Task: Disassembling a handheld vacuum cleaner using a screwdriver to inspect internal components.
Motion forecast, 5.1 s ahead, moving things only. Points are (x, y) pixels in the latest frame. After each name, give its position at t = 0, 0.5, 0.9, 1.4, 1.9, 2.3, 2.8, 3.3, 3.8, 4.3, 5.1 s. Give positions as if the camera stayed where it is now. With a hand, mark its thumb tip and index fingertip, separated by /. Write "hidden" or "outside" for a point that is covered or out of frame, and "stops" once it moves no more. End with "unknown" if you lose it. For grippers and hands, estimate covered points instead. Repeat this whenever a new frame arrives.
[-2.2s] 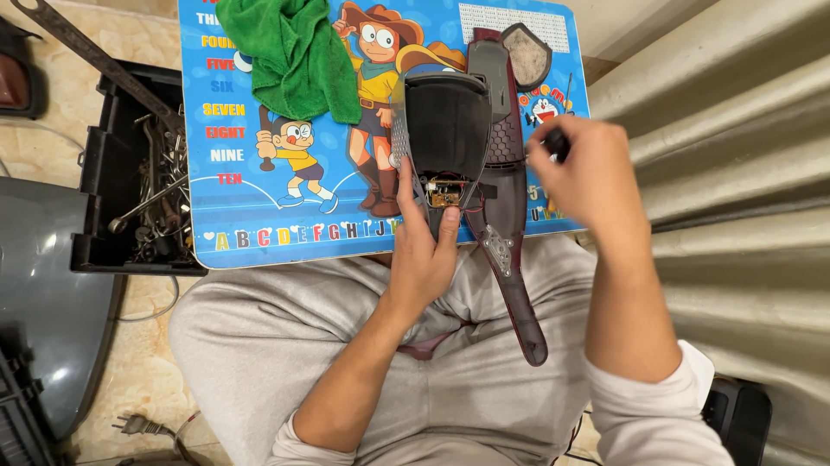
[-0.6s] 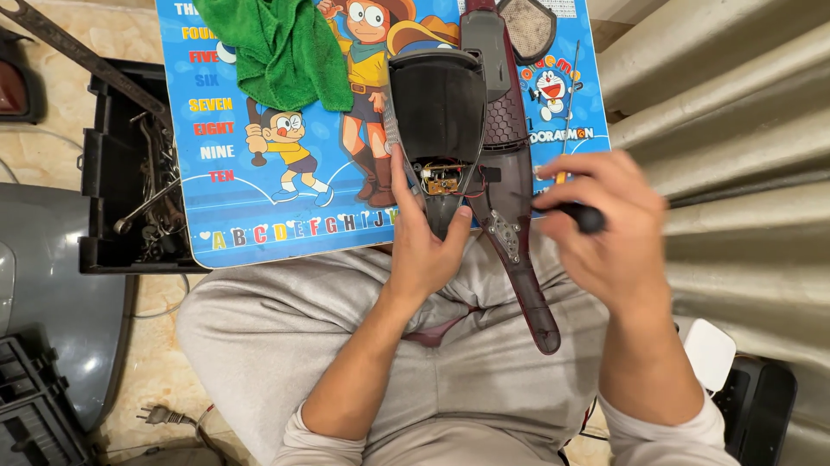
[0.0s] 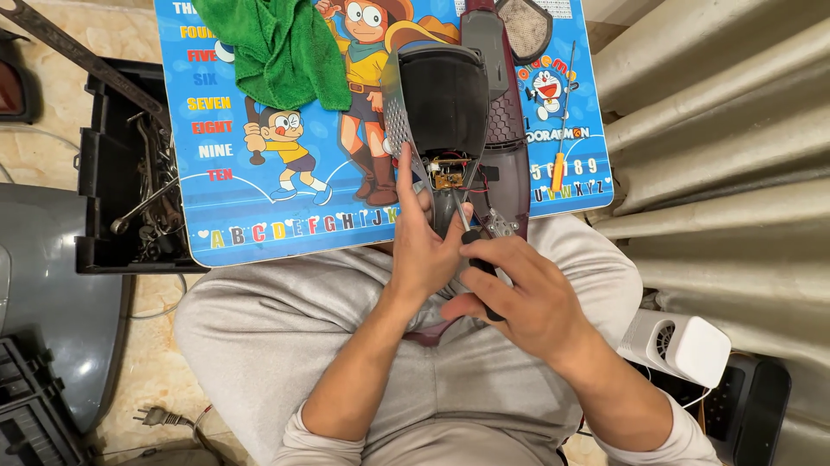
grey vacuum body shell: (441, 119) (420, 120) (384, 115) (406, 101) (369, 91) (363, 92) (359, 91) (372, 87) (384, 93) stops
black-handled screwdriver: (477, 256) (475, 255) (464, 262) (423, 305) (571, 432) (453, 151) (454, 127) (562, 131) (492, 173) (436, 163) (438, 139)
small circuit board: (449, 179) (448, 181) (435, 176) (419, 169) (403, 163) (401, 165) (398, 162) (384, 143) (392, 153) (395, 147) (385, 133)
left hand: (463, 209)/(402, 148) (451, 209)/(399, 154) (423, 203)/(380, 158) (379, 200)/(415, 134) (385, 184)/(357, 116) (378, 199)/(353, 115) (374, 197)/(349, 117) (386, 186)/(326, 120) (401, 190)/(342, 130) stops
right hand: (444, 298)/(459, 277) (440, 285)/(457, 269) (438, 318)/(455, 304) (427, 348)/(408, 337) outside/(572, 447) (451, 158)/(447, 154) (458, 137)/(449, 128) (548, 134)/(546, 124) (465, 155)/(462, 154) (409, 154)/(404, 139) (411, 138)/(405, 129)

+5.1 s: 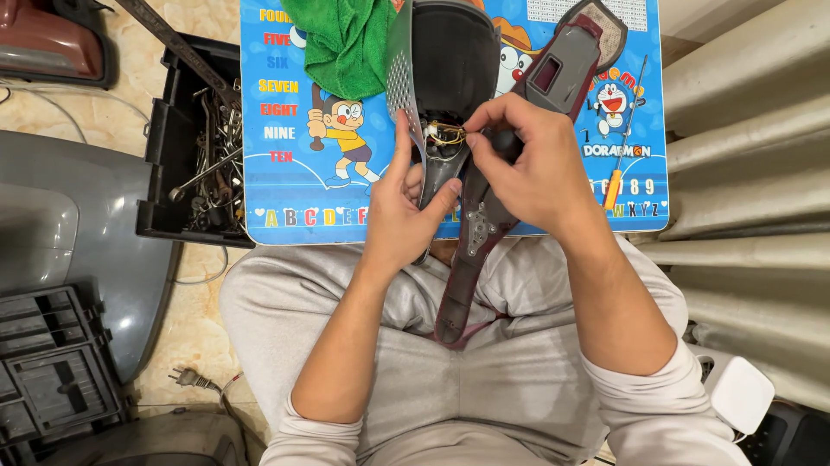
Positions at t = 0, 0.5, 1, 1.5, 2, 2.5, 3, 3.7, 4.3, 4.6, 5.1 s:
grey vacuum body shell: (447, 88) (445, 90) (443, 91) (438, 90) (441, 93) (447, 108) (445, 133) (439, 151) (446, 150) (444, 155) (440, 161)
black-handled screwdriver: (503, 142) (486, 175) (481, 177) (488, 165) (496, 162) (510, 184) (640, 219) (556, 215) (533, 233) (519, 243) (554, 238)
small circuit board: (450, 131) (446, 158) (442, 162) (436, 156) (434, 166) (444, 181) (451, 201) (454, 213) (456, 214) (456, 221) (449, 230)
left hand: (452, 186)/(399, 120) (448, 185)/(398, 121) (445, 185)/(395, 120) (442, 173)/(389, 119) (437, 179)/(390, 121) (435, 196)/(395, 130) (439, 215)/(400, 154) (450, 225)/(408, 174) (453, 225)/(408, 175) (455, 230)/(405, 184) (452, 237)/(405, 193)
right hand: (475, 138)/(471, 129) (456, 168)/(455, 151) (451, 176)/(454, 120) (451, 164)/(453, 125) (470, 148)/(459, 128) (493, 158)/(477, 146) (704, 283)/(629, 205) (541, 235)/(607, 212) (520, 250)/(580, 245) (509, 260)/(559, 265) (559, 262)/(583, 251)

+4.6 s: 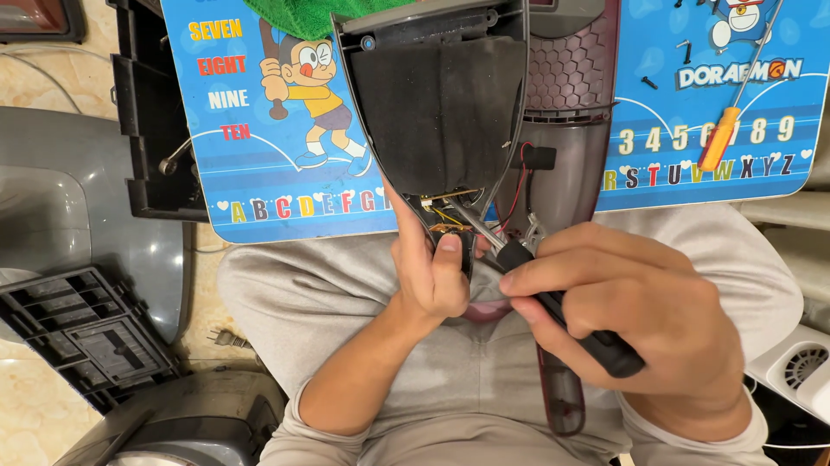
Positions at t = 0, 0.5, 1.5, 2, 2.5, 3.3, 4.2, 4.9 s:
grey vacuum body shell: (438, 123) (435, 128) (435, 133) (435, 74) (447, 62) stops
maroon vacuum cover: (560, 149) (560, 149) (560, 149) (560, 149) (560, 149) (608, 36) (576, 75) (573, 77)
black-handled screwdriver: (534, 280) (595, 264) (731, 211) (829, 184) outside outside (700, 195) (668, 188)
small circuit board: (449, 229) (444, 235) (444, 235) (449, 170) (471, 144) stops
left hand: (453, 234)/(390, 165) (453, 239)/(395, 171) (452, 237)/(387, 172) (436, 177)/(368, 102) (461, 363)/(453, 323) (573, 179)/(553, 179) (563, 202)/(549, 189) (573, 207)/(544, 191)
right hand: (518, 301)/(593, 326) (600, 296)/(639, 299) outside/(781, 204) outside outside outside (670, 197)/(774, 187) (680, 209)/(702, 149)

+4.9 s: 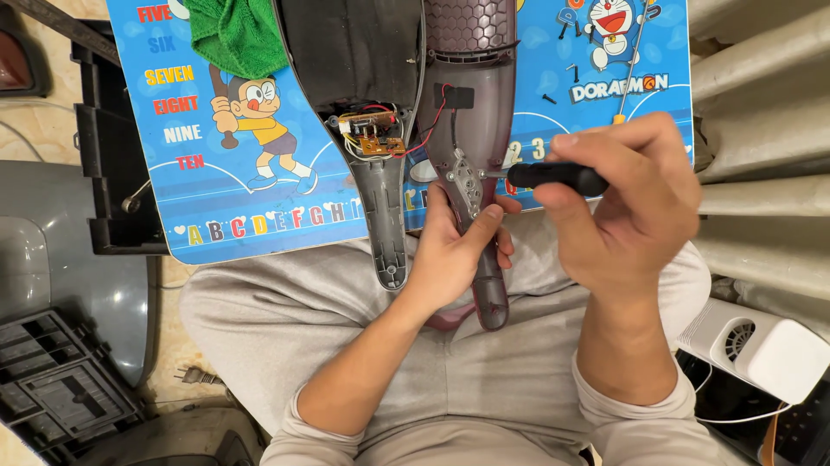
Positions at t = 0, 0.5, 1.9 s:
black-handled screwdriver: (542, 176) (546, 174) (517, 180)
left hand: (498, 208)/(474, 197) (494, 221)/(485, 204) (456, 206)/(472, 232)
right hand: (549, 191)/(564, 144) (569, 166)/(587, 146) (629, 158)/(590, 178)

